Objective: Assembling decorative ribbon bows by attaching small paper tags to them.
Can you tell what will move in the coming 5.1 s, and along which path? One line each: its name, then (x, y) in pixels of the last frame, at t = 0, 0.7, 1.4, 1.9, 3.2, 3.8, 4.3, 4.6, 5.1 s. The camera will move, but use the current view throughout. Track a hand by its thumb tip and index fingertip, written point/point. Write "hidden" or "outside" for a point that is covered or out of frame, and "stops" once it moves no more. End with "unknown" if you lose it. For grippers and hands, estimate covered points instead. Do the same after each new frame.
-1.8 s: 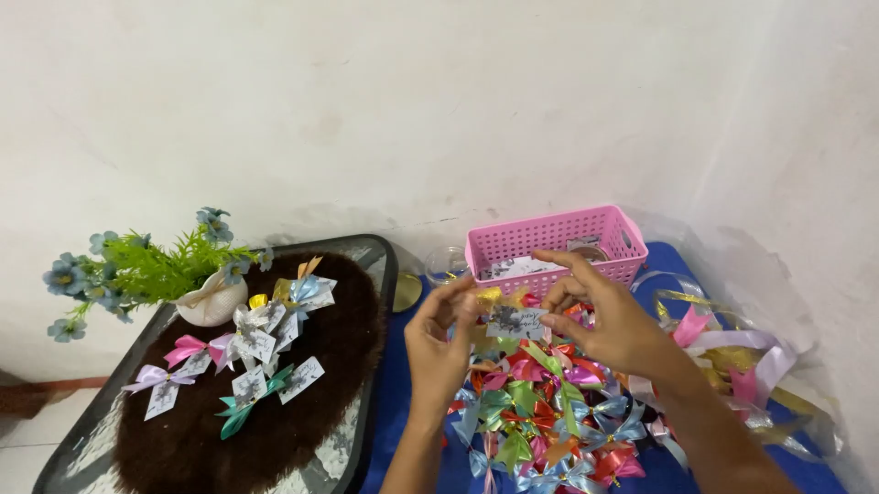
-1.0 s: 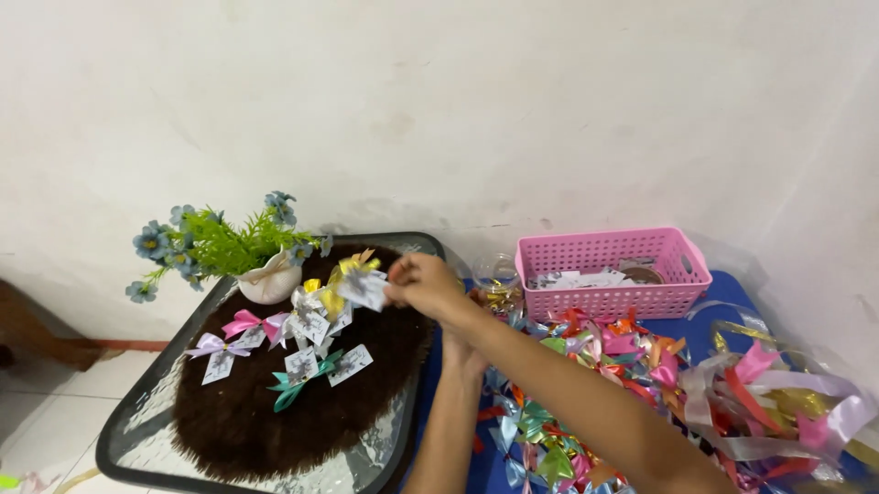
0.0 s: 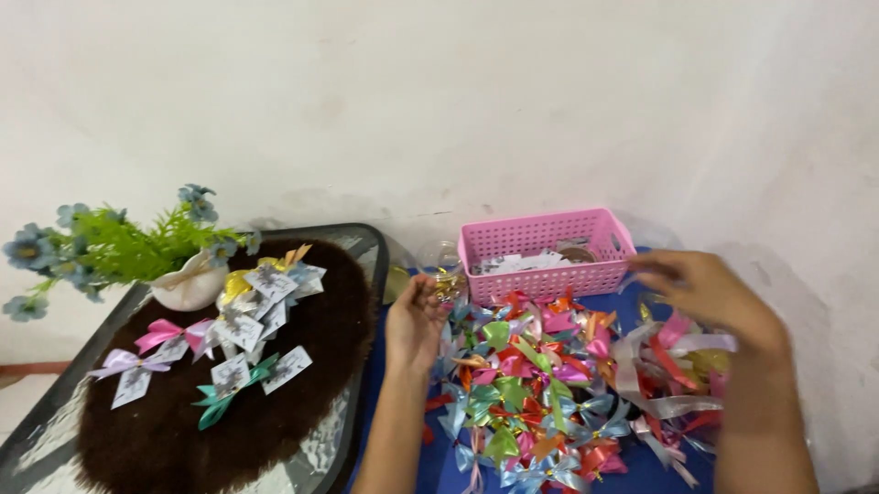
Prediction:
light green ribbon bow: (533, 355) (533, 355) (531, 348) (553, 309) (563, 329) (551, 323) (547, 331) (544, 327) (539, 325)
left hand: (417, 280)/(421, 280) (431, 281)/(442, 280) (437, 282)/(450, 283) (492, 293)/(504, 295) (559, 338)/(555, 324) (562, 350)/(553, 326) (548, 332)/(542, 326) (542, 329)/(539, 324) (559, 348)/(540, 317)
right hand: (637, 282)/(624, 264) (700, 320)/(681, 326) (540, 374)/(536, 341) (560, 314)/(556, 307) (583, 325)/(574, 271) (566, 319)/(565, 314) (557, 341)/(563, 327) (558, 333)/(561, 325) (573, 323)/(566, 323)

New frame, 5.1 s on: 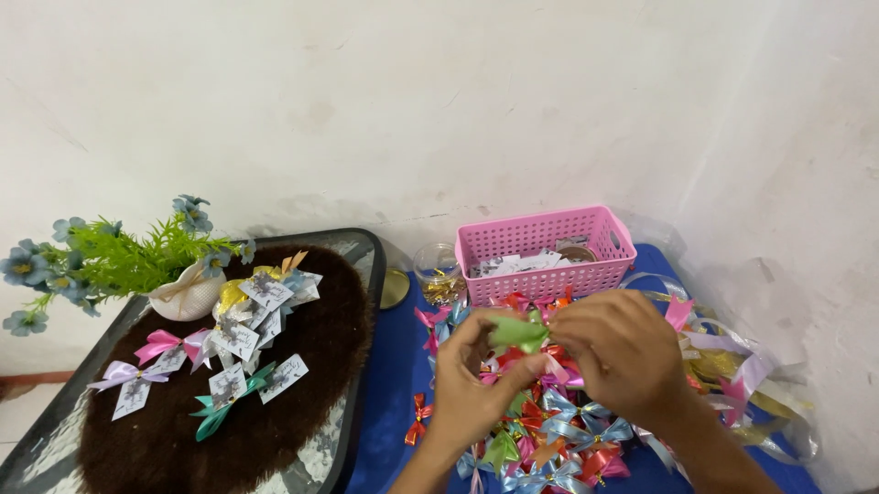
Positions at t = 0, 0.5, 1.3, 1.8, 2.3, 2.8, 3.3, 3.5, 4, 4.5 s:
light green ribbon bow: (529, 333) (528, 328) (534, 340) (531, 338) (519, 328) (529, 327) (568, 370) (571, 375) (541, 363) (555, 350)
left hand: (547, 359)/(528, 326) (535, 343)/(517, 347) (544, 349)/(520, 306) (543, 342)/(511, 310) (509, 331)/(478, 323) (525, 337)/(491, 324) (561, 385)/(544, 346) (569, 384)/(543, 352) (550, 364)/(532, 355) (546, 381)/(542, 345)
right hand: (563, 331)/(555, 331) (548, 357)/(559, 360) (547, 356)/(550, 338) (548, 353)/(550, 338) (521, 350)/(537, 363) (534, 346)/(531, 326) (560, 363)/(558, 349) (571, 362)/(559, 346) (580, 405)/(551, 321) (588, 355)/(567, 357)

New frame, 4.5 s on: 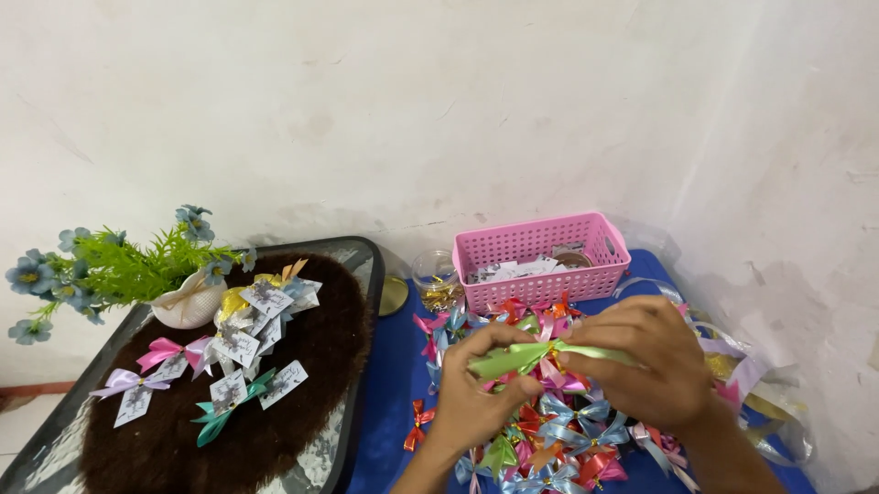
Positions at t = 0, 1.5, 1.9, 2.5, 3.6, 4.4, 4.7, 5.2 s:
light green ribbon bow: (548, 351) (524, 328) (524, 327) (523, 321) (477, 300) (473, 311) (468, 302) (465, 301)
small printed paper tag: hidden hidden hidden hidden hidden (525, 255) (550, 221) (532, 269)
left hand: (539, 380)/(537, 347) (520, 336)/(515, 334) (520, 332)/(518, 331) (517, 325)/(516, 327) (466, 304)/(470, 302) (465, 307)/(466, 302) (460, 302)/(459, 298) (458, 306)/(458, 293)
right hand: (580, 356)/(560, 358) (537, 337)/(533, 308) (538, 336)/(534, 330) (536, 326)/(535, 334) (527, 274)/(538, 273) (536, 267)/(547, 267) (559, 236)/(558, 246) (544, 291)/(545, 313)

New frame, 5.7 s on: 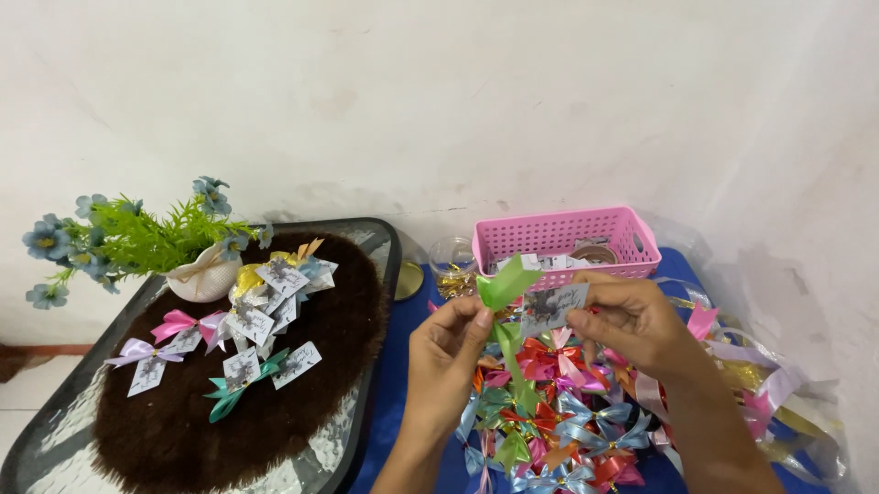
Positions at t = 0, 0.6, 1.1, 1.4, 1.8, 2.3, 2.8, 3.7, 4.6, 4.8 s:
light green ribbon bow: (501, 312) (511, 322) (515, 328) (516, 332) (518, 311) (521, 310) (530, 352) (524, 325) (530, 336) (515, 331)
small printed paper tag: (554, 307) (551, 321) (554, 325) (554, 328) (547, 317) (543, 323) (560, 362) (555, 349) (558, 350) (546, 340)
left hand: (488, 315)/(492, 319) (504, 321)/(511, 333) (509, 325)/(517, 340) (513, 329)/(525, 343) (510, 326)/(515, 319) (512, 325)/(515, 311) (540, 346)/(547, 334) (533, 328)/(530, 316) (541, 332)/(537, 338) (525, 323)/(524, 326)
right hand: (568, 316)/(580, 352) (565, 327)/(572, 351) (570, 335)/(580, 357) (571, 335)/(560, 346) (562, 323)/(577, 352) (574, 316)/(570, 289) (556, 326)/(545, 342) (556, 316)/(544, 325) (550, 322)/(544, 291) (555, 312)/(553, 317)

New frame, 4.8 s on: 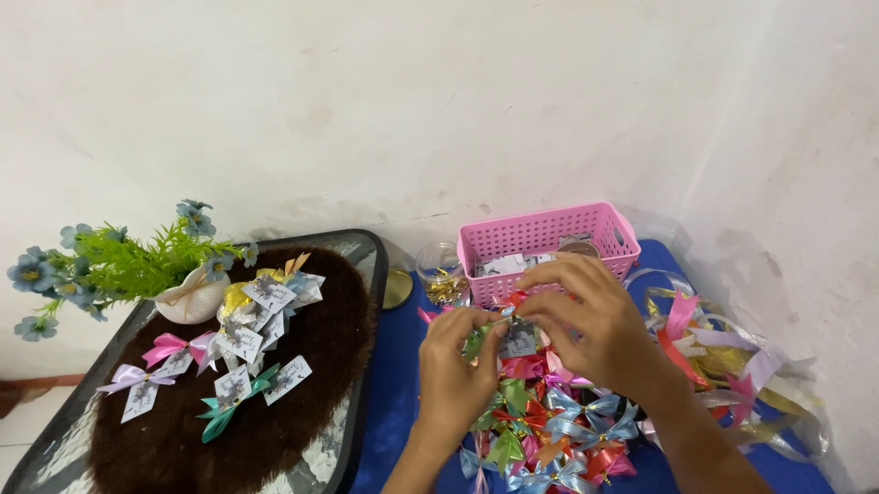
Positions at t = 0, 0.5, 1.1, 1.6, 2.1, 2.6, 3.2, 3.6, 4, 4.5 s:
light green ribbon bow: (488, 332) (488, 332) (511, 336) (500, 337) (502, 308) (519, 320) (448, 302) (220, 344) (233, 349) (233, 349)
small printed paper tag: (518, 339) (517, 343) (532, 353) (528, 348) (512, 331) (521, 353) (461, 324) (229, 351) (239, 359) (239, 359)
left hand: (502, 324)/(502, 326) (503, 324)/(504, 330) (521, 336)/(519, 337) (516, 331)/(515, 338) (488, 313)/(487, 311) (505, 323)/(505, 326) (425, 277)/(451, 275) (440, 283)/(453, 280) (436, 285)/(445, 280) (430, 285)/(442, 282)
right hand: (528, 311)/(526, 316) (534, 316)/(509, 316) (560, 322)/(534, 329) (522, 328)/(532, 323) (530, 308)/(519, 264) (520, 331)/(507, 278) (498, 312)/(496, 297) (263, 346)/(255, 344) (354, 327)/(330, 320) (624, 255)/(616, 250)

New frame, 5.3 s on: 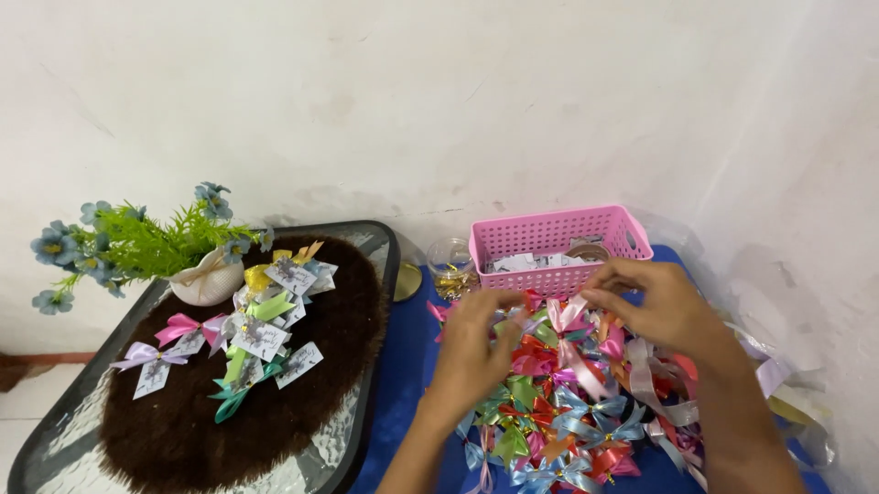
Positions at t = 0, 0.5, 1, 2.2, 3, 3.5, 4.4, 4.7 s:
pale pink ribbon bow: (567, 329) (577, 347) (582, 363) (564, 355) (572, 368) (574, 371) (573, 421) (575, 432)
left hand: (526, 314)/(526, 304) (555, 355)/(561, 339) (602, 429)/(564, 334) (549, 362)/(545, 369) (560, 368)/(568, 372) (561, 370)/(568, 376) (564, 407)/(582, 421) (566, 415)/(586, 427)
right hand: (583, 300)/(583, 297) (635, 339)/(641, 289) (621, 367)/(608, 377) (570, 360)/(565, 362) (582, 368)/(576, 362) (583, 370)/(583, 367) (586, 421)/(581, 431) (593, 425)/(580, 439)

